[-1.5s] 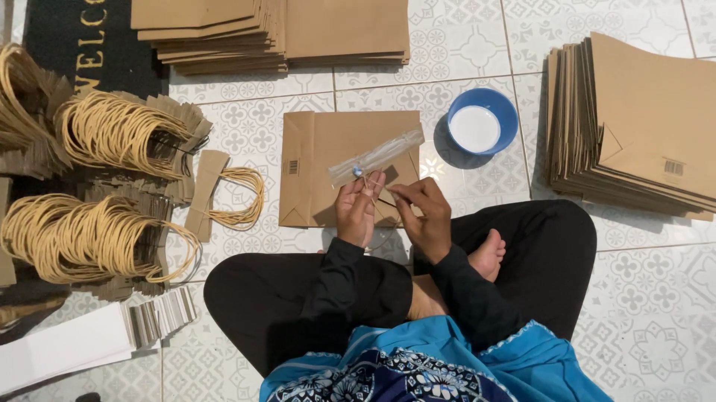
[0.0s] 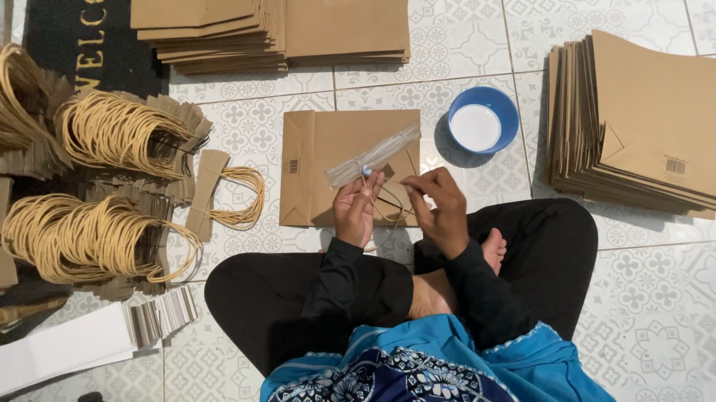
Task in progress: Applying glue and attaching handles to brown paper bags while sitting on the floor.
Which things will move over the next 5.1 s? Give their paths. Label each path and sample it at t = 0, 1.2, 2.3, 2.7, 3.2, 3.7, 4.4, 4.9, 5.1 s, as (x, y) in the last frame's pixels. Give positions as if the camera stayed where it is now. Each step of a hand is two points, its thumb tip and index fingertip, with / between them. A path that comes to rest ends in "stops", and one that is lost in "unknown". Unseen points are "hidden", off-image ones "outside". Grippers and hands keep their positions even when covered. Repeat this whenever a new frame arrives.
twine handle with paper strip: (374, 156) (366, 160) (355, 158) (359, 161) (363, 159) (377, 165) (410, 183) (557, 125) (572, 123)
twine handle with paper strip: hidden hidden hidden hidden hidden hidden (363, 213) (430, 198) (450, 186)
blue-tipped glue brush stick: (387, 179) (420, 153) (410, 173) (436, 148) (440, 141) (481, 148) (494, 151) stops
left hand: (372, 190)/(368, 180) (362, 188)/(351, 165) (352, 189)/(340, 166) (354, 190)/(343, 166) (354, 190)/(344, 166) (359, 194)/(351, 172) (377, 196)/(377, 191) (371, 205)/(384, 209) (376, 209)/(382, 207)
right hand: (410, 186)/(402, 182) (432, 172)/(430, 162) (420, 188)/(417, 180) (445, 166)/(443, 157) (447, 160)/(446, 150) (470, 155)/(466, 155) (377, 226)/(378, 213) (494, 149)/(492, 141) (510, 143)/(507, 135)

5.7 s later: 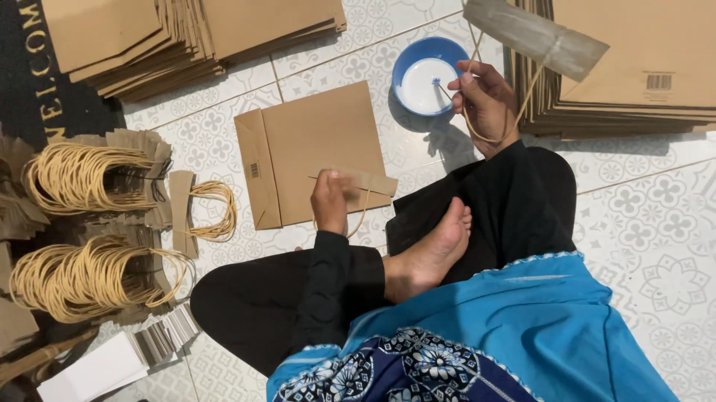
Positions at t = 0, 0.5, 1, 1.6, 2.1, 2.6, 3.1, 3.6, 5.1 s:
brown paper bag: (311, 154) (311, 154) (291, 144) (294, 149) (295, 158) (297, 158) (304, 158) (310, 156) (309, 161)
twine handle with paper strip: (536, 36) (528, 37) (496, 49) (471, 51) (368, 174) (366, 164) (370, 173) stops
twine handle with paper strip: (358, 180) (319, 161) (314, 178) stops
left hand: (333, 182)/(341, 178) (347, 176)/(344, 170) (356, 172)/(337, 134) (350, 177)/(357, 145) (341, 172)/(340, 164) (341, 177)/(339, 181) (355, 176)/(354, 168) (360, 161)/(360, 163) (362, 165)/(362, 167)
right hand: (463, 78)/(461, 65) (462, 77)/(458, 64) (446, 83)/(440, 72) (427, 93)/(426, 82) (406, 160)/(399, 154) (406, 142)/(396, 139) (397, 149)/(387, 145) stops

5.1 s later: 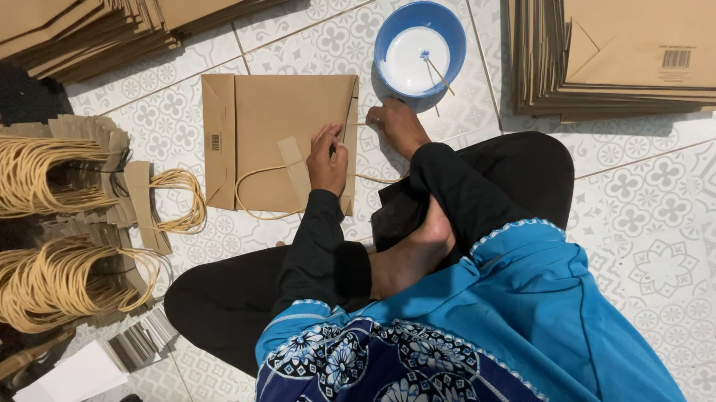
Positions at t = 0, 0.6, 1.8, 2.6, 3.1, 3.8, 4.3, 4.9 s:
brown paper bag: (279, 143) (279, 144) (283, 144) (276, 137) (276, 137) (276, 137) (276, 137) (273, 120)
twine handle with paper strip: (354, 151) (353, 151) (356, 150) (383, 127) (377, 145) (369, 169) (369, 169) (365, 164)
left hand: (339, 144)/(339, 147) (340, 144)/(339, 147) (341, 145)/(340, 149) (355, 143)/(354, 123) (351, 146)/(346, 120) (356, 149)/(342, 122) (359, 146)/(342, 120) (311, 164)/(294, 159)
right hand: (378, 122)/(368, 122) (378, 123)/(369, 123) (376, 178)/(363, 174) (374, 175)/(364, 173) (353, 127)/(340, 102) (345, 117)/(334, 87) (331, 102)/(316, 75) (335, 73)/(324, 43)

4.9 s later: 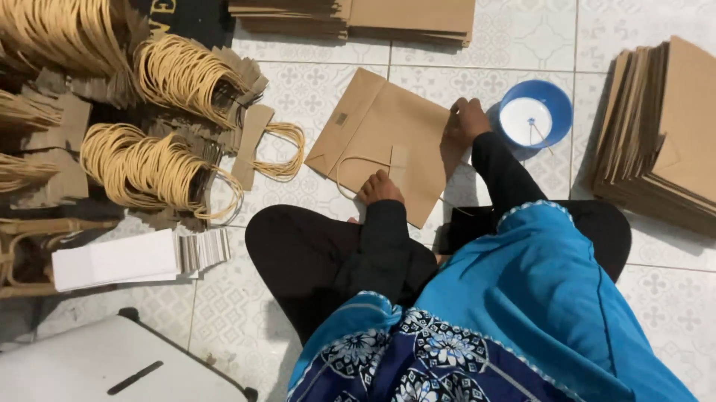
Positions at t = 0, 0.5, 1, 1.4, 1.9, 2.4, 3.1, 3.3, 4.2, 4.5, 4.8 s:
brown paper bag: (386, 143) (422, 87) (394, 149) (393, 142) stops
twine handle with paper strip: (450, 204) (468, 207) (501, 212) (535, 177) stops
twine handle with paper strip: (398, 176) (374, 189) (354, 188) (425, 176) (428, 178) (425, 179) (424, 171) (425, 168) (431, 169) stops
blue-tipped glue brush stick: (540, 136) (540, 136) (540, 136) (540, 136) (535, 144) (518, 155) (519, 137) (452, 179) (470, 156) (460, 166) (469, 153)
left hand: (396, 189)/(385, 179) (370, 200)/(364, 188) (352, 195)/(343, 185) (406, 193)/(384, 181) (410, 194)/(410, 184) stops
right hand: (452, 132)/(455, 109) (495, 90)/(490, 82) (399, 227)/(395, 212) (434, 169)/(436, 161) (535, 155)/(548, 148) (531, 161)/(528, 159) (542, 150)/(542, 148) (481, 186)/(478, 179) (486, 173)/(483, 167) (484, 179)/(481, 173) (490, 168)/(486, 165)

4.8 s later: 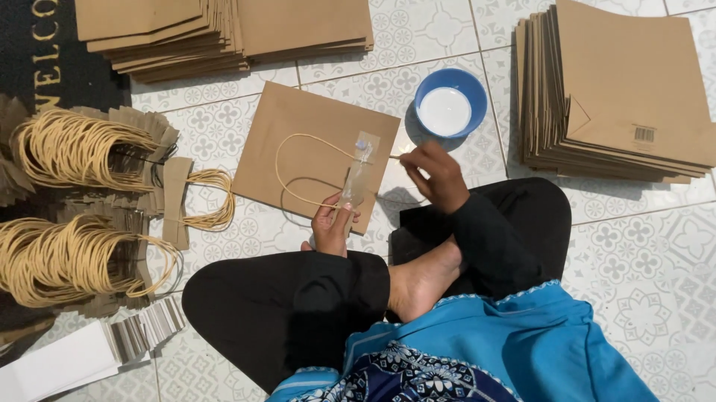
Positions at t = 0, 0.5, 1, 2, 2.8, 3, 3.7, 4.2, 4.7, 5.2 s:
twine handle with paper strip: (358, 179) (358, 180) (356, 180) (354, 179) (353, 180) (352, 180) (345, 178) (343, 179) stops
blue-tipped glue brush stick: (383, 153) (389, 150) (391, 150) (380, 180) (383, 153) (374, 185) (363, 182) (359, 192) (357, 192) (355, 217)
left hand: (350, 206)/(344, 194) (350, 206)/(344, 194) (349, 206)/(342, 194) (347, 205)/(340, 193) (348, 206)/(341, 194) (342, 204)/(340, 192) (328, 201)/(332, 183) (327, 203)/(330, 183) stops
right hand: (405, 163)/(400, 161) (409, 162)/(405, 158) (413, 160)/(412, 155) (405, 178)/(401, 173) (404, 165)/(402, 162) (398, 186)/(395, 183) (388, 190)/(384, 184) (383, 198)/(380, 192) (382, 197)/(378, 192) (377, 214)/(371, 209)

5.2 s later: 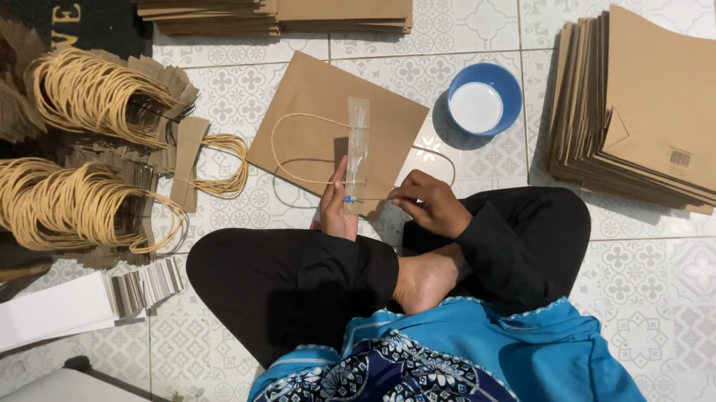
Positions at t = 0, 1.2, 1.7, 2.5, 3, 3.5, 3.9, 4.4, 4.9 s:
blue-tipped glue brush stick: (373, 200) (387, 163) (378, 179) (384, 201) (385, 191) (380, 207) (391, 171) (397, 153) (396, 159)
right hand: (396, 200)/(390, 194) (409, 171)/(407, 165) (404, 182)/(400, 176) (406, 200)/(401, 197) (412, 184)/(404, 185) (408, 196)/(398, 195) (417, 175)/(411, 171) (421, 159)/(417, 156) (422, 170)/(413, 164)

